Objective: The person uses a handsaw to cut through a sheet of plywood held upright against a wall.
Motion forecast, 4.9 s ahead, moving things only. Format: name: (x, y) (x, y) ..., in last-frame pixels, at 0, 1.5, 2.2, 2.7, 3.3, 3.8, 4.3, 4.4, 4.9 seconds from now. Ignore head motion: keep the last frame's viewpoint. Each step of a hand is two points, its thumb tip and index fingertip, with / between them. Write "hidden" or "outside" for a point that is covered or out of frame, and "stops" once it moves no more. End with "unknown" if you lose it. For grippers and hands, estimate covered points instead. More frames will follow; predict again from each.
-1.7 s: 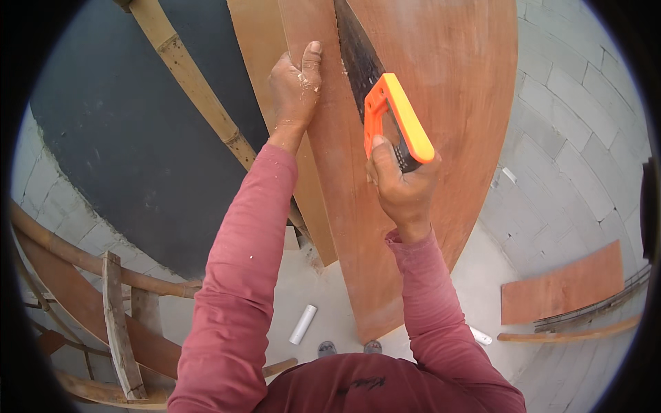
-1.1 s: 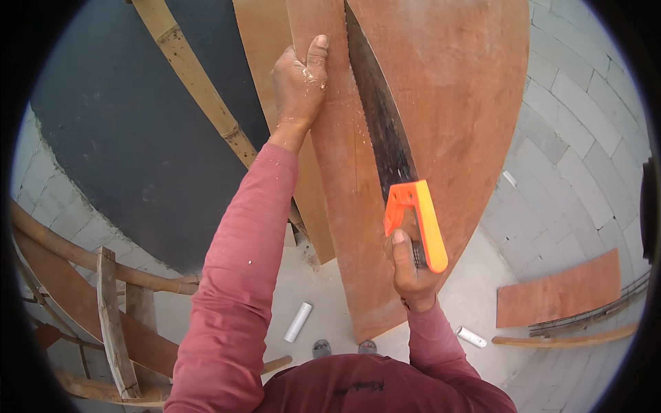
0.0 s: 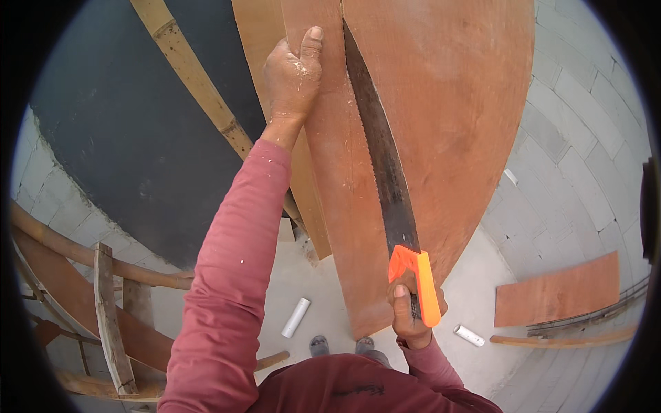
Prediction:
handsaw with orange and yellow handle: (400, 222) (391, 235) (383, 121) (386, 135) (389, 192) (393, 196) (383, 121) stops
narrow plywood strip: (320, 26) (325, 50) (338, 62) (333, 72) (321, 71) (326, 73) (335, 73) (338, 71) (335, 67)
left hand: (314, 25)/(306, 49) (307, 25)/(298, 48) (323, 22)/(312, 36) (344, 80)/(326, 92) (334, 84)/(318, 93) (339, 82)/(324, 91) (345, 79)/(330, 88) (350, 79)/(330, 87) (348, 77)/(326, 83)
right hand: (398, 286)/(402, 268) (390, 289)/(398, 262) (379, 173)/(382, 170) (384, 193)/(387, 172) (391, 248)/(394, 223) (394, 247)/(397, 223) (384, 158)/(382, 168) (391, 171)/(389, 181) (389, 170)/(387, 161)

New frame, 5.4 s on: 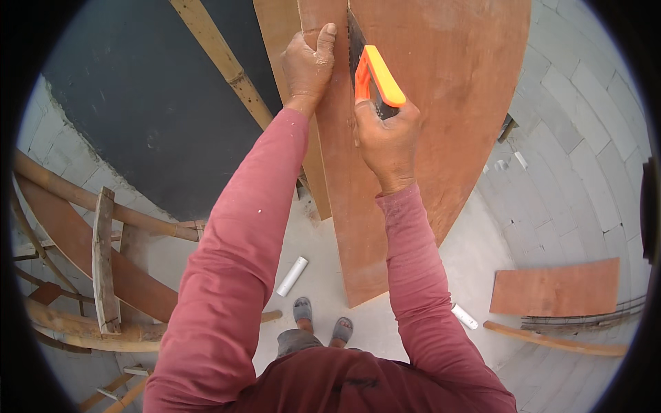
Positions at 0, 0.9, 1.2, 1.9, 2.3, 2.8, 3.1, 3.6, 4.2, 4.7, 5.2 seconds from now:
handsaw with orange and yellow handle: (365, 62) (374, 168) (368, 170) (386, 195) (376, 226) (374, 230) (353, 133) (380, 213) (386, 242) (381, 243) (384, 249)
narrow plywood strip: (324, 14) (331, 38) (321, 46) (334, 59) (326, 61) (331, 60) (332, 48) (317, 60) (323, 62) (320, 63) (322, 70)
left hand: (336, 23)/(318, 32) (319, 23)/(308, 29) (320, 29)/(300, 39) (320, 22)/(309, 31) (312, 24)/(299, 32) (315, 24)/(303, 34) (317, 24)/(303, 32) (333, 72)/(314, 79) (336, 72)/(316, 80) (331, 73)/(314, 82) (327, 69)/(315, 73)
right hand: (367, 109)/(367, 103) (371, 204)/(375, 181) (370, 211)/(374, 186) (382, 238)/(386, 217) (381, 268)/(379, 256) (376, 270)/(380, 250) (349, 174)/(357, 140) (385, 259)/(389, 234) (390, 290)/(396, 265) (383, 279)/(385, 261) (389, 296)/(394, 273)

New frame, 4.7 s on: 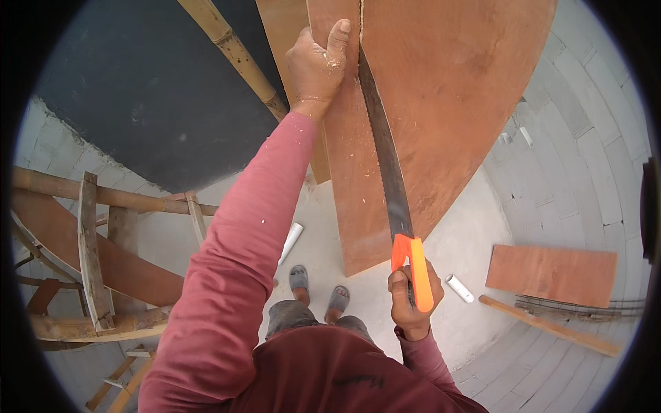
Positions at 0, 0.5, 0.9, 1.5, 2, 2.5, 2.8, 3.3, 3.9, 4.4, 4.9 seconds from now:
handsaw with orange and yellow handle: (399, 219) (402, 225) (388, 172) (397, 226) (382, 110) (394, 227) (381, 120) (383, 136) (378, 134) (375, 151) (378, 150)
narrow plywood strip: (335, 12) (336, 20) (346, 43) (356, 49) (348, 30) (330, 32) (333, 33) (335, 34) (326, 33) outside outside
left hand: (349, 21)/(327, 32) (345, 16)/(329, 21) (341, 14)/(324, 20) (347, 14)/(330, 24) (371, 28)/(341, 26) (359, 22)/(335, 18) (367, 22)/(340, 20) (370, 22)/(344, 19) (360, 26)/(337, 21) (426, 76)/(435, 37) (438, 64)/(449, 21)
right hand: (399, 260)/(403, 240) (404, 279)/(411, 254) (389, 224)/(394, 194) (396, 280)/(404, 254) (379, 153)/(381, 130) (398, 267)/(402, 245) (378, 154)/(381, 153) (379, 178)/(382, 165) (375, 181)/(377, 166) (373, 184)/(374, 163) (375, 187)/(380, 166)

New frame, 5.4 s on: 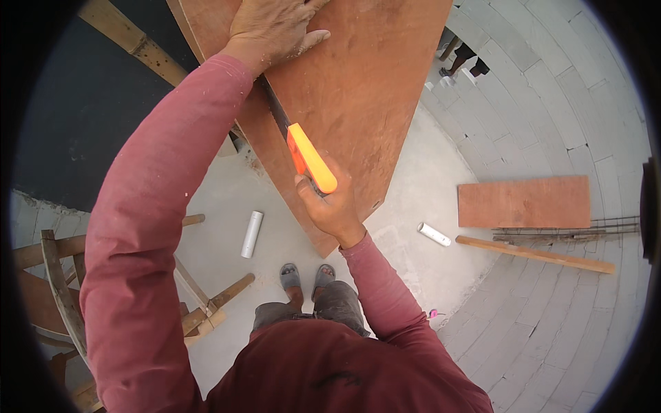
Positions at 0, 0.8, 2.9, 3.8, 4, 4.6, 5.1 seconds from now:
handsaw with orange and yellow handle: (294, 134) (363, 209) (372, 221) (353, 215) (333, 167) (314, 142) (323, 160)
narrow plywood strip: (210, 26) (210, 26) (284, 130) (270, 88) (276, 90) (280, 91) (278, 104)
left hand: (329, 30)/outside (339, 25)/outside (263, 38)/(241, 45) (257, 46)/(242, 51) (264, 44)/(250, 48) (269, 42)/(253, 48) (262, 48)/(248, 52)
right hand: (300, 175)/(301, 154) (380, 252)/(380, 244) (382, 270)/(382, 249) (370, 256)/(369, 250) (350, 213)/(349, 203) (325, 189)/(322, 174) (333, 205)/(332, 200)

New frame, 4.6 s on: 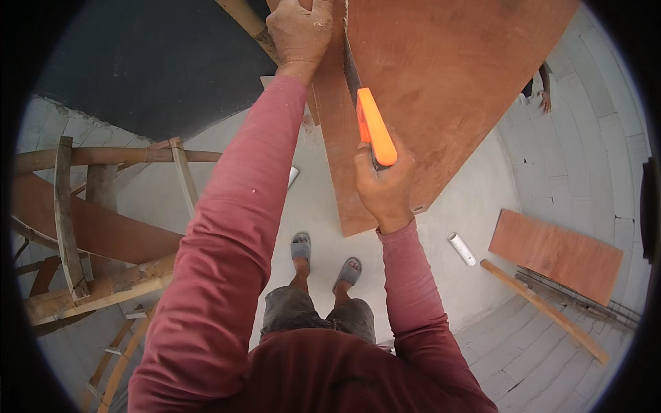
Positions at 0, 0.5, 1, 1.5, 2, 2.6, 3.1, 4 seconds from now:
handsaw with orange and yellow handle: (362, 100) (369, 124) (361, 135) (366, 182) (357, 133) (364, 151) (360, 146) (351, 131)
narrow plywood strip: (336, 36) (330, 51) (329, 54) (328, 56) (322, 41) (315, 51) stops
left hand: outside outside outside outside (339, 58)/(324, 63) (332, 60)/(314, 66) (330, 59)/(316, 65) (335, 56)/(320, 64)
right hand: (362, 158)/(363, 141) (367, 180)/(367, 174) (358, 182)/(363, 173) (368, 222)/(370, 204) (355, 166)/(358, 157) (364, 199)/(365, 179) (361, 193)/(363, 187) (353, 179)/(354, 167)

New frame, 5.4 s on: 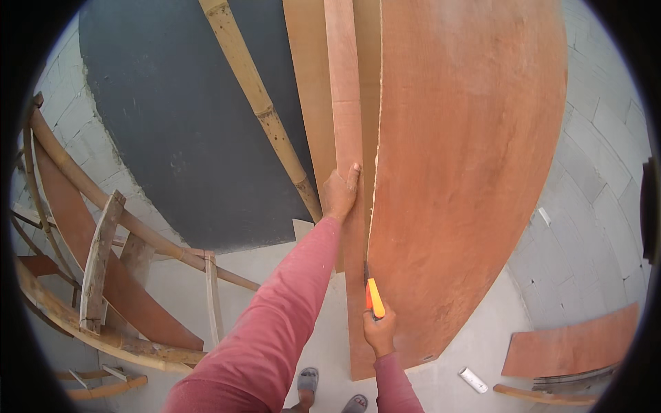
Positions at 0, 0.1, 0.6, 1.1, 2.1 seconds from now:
narrow plywood strip: (346, 114) (342, 133) (364, 215) (333, 221) (318, 224)
left hand: (356, 167)/(342, 177) (356, 167)/(341, 180) (365, 173)/(345, 181) (352, 283)/(342, 284) (335, 283)/(339, 284)
right hand: (368, 311)/(370, 304) (367, 311)/(368, 308) (370, 316)/(372, 311) (380, 324)/(384, 310) (385, 321)/(385, 325)

